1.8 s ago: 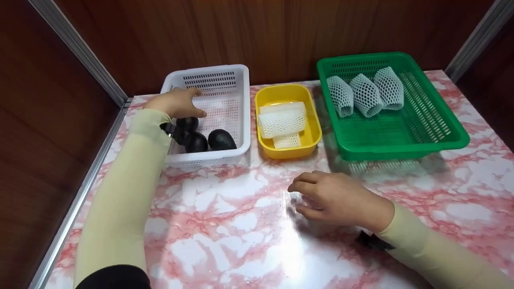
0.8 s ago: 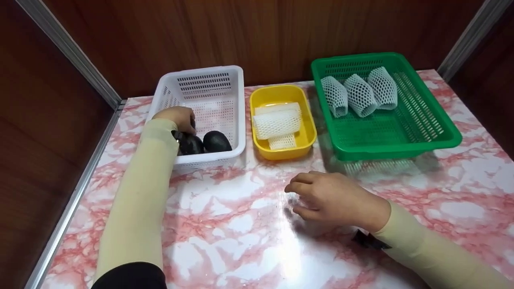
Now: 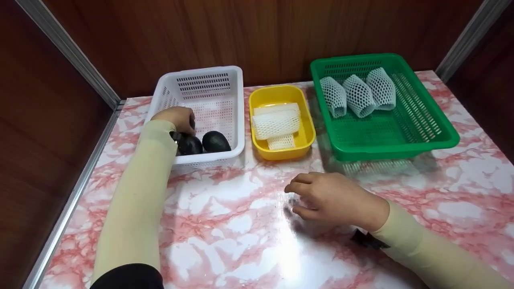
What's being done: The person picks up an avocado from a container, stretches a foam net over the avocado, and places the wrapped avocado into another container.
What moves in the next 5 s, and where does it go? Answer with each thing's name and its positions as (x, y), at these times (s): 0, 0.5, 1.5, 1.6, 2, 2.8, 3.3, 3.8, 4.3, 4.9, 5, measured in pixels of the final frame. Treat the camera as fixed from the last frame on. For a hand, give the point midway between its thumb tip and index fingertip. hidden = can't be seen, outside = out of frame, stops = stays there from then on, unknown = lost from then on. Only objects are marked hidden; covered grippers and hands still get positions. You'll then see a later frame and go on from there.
dark avocado: (187, 122) (190, 116) (233, 108) (243, 114) (274, 150) (297, 191) (299, 196) (297, 192) (288, 186) stops
left hand: (198, 128) (202, 119) (245, 111) (254, 117) (286, 150) (301, 192) (305, 195) (301, 192) (288, 184) (277, 160) (277, 159)
right hand: (293, 197) (293, 196) (297, 195) (297, 195) (303, 191) (322, 187) (321, 190) (312, 183) (300, 188) (290, 191) (290, 190)

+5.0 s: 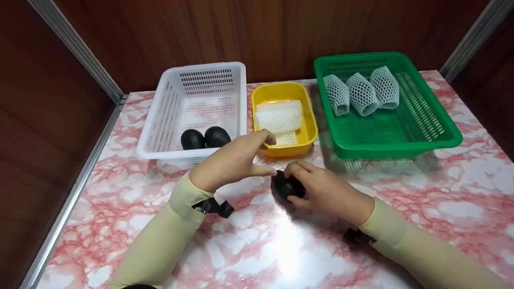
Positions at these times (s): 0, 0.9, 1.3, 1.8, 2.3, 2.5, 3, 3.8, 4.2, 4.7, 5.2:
white foam net: (279, 120) (286, 122) (288, 118) (289, 118) (265, 174) (259, 192) (261, 193) (265, 195) (268, 194) (268, 193) (279, 186)
left hand: (279, 155) (282, 124) (279, 115) (275, 118) (247, 173) (242, 189) (267, 192) (274, 188) (278, 187) (276, 189) (286, 190)
right hand: (291, 186) (299, 196) (301, 195) (300, 195) (300, 196) (301, 196) (301, 196) (302, 196) (299, 190) (297, 190) (301, 187)

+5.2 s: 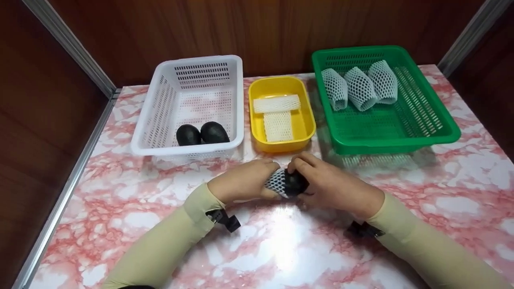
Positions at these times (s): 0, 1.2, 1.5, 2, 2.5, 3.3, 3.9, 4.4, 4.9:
dark avocado: (292, 182) (293, 183) (299, 184) (286, 176) (284, 184) (298, 160) (301, 152) (304, 153) (286, 169)
white foam net: (276, 182) (288, 184) (297, 185) (283, 177) (280, 184) (292, 155) (298, 147) (296, 150) (279, 169)
left hand: (284, 186) (295, 187) (306, 188) (281, 183) (272, 182) (263, 183) (263, 180) stops
right hand: (299, 183) (307, 180) (311, 181) (297, 170) (289, 183) (303, 149) (308, 143) (305, 154) (295, 169)

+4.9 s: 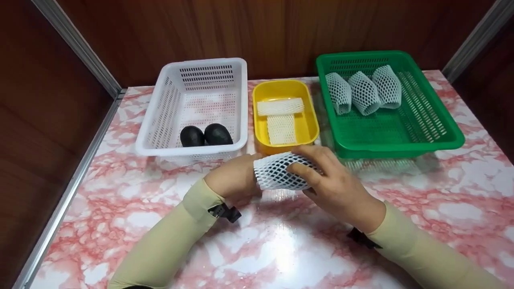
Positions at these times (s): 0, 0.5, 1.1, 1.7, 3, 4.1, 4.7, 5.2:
dark avocado: (289, 172) (304, 155) (360, 107) (348, 122) (354, 130) stops
white foam net: (283, 172) (296, 153) (357, 104) (347, 120) (354, 128) stops
left hand: (268, 180) (268, 179) (269, 179) (271, 177) (271, 175) (276, 175) (212, 115) (209, 134)
right hand: (298, 172) (316, 152) (361, 102) (355, 114) (305, 174) (304, 194) stops

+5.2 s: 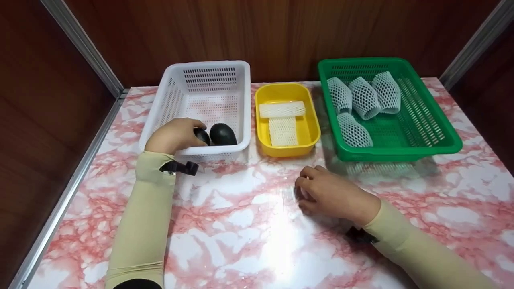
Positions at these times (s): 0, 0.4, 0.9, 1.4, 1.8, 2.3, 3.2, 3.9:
dark avocado: (199, 136) (198, 136) (194, 129) (247, 120) (296, 168) (300, 182) (300, 177) (298, 177)
left hand: (211, 134) (209, 135) (202, 123) (255, 114) (300, 166) (304, 179) (302, 175) (301, 163)
right hand: (304, 195) (304, 195) (304, 197) (311, 195) (321, 191) (326, 189) stops

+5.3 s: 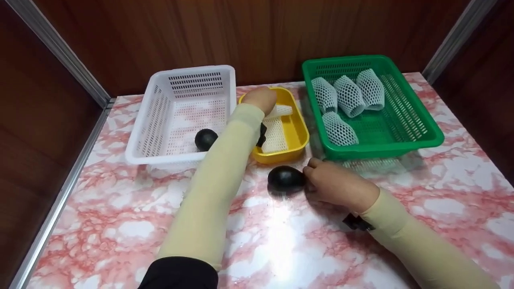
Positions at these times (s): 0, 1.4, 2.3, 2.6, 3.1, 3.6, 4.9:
white foam net: (277, 111) (283, 107) (249, 183) (248, 185) (250, 189) (254, 189) (256, 183)
left hand: (272, 103) (270, 108) (237, 183) (244, 193) (262, 182) (258, 176) (258, 177)
right hand: (313, 186) (311, 183) (311, 184) (312, 184) (311, 184) (312, 184) (291, 177)

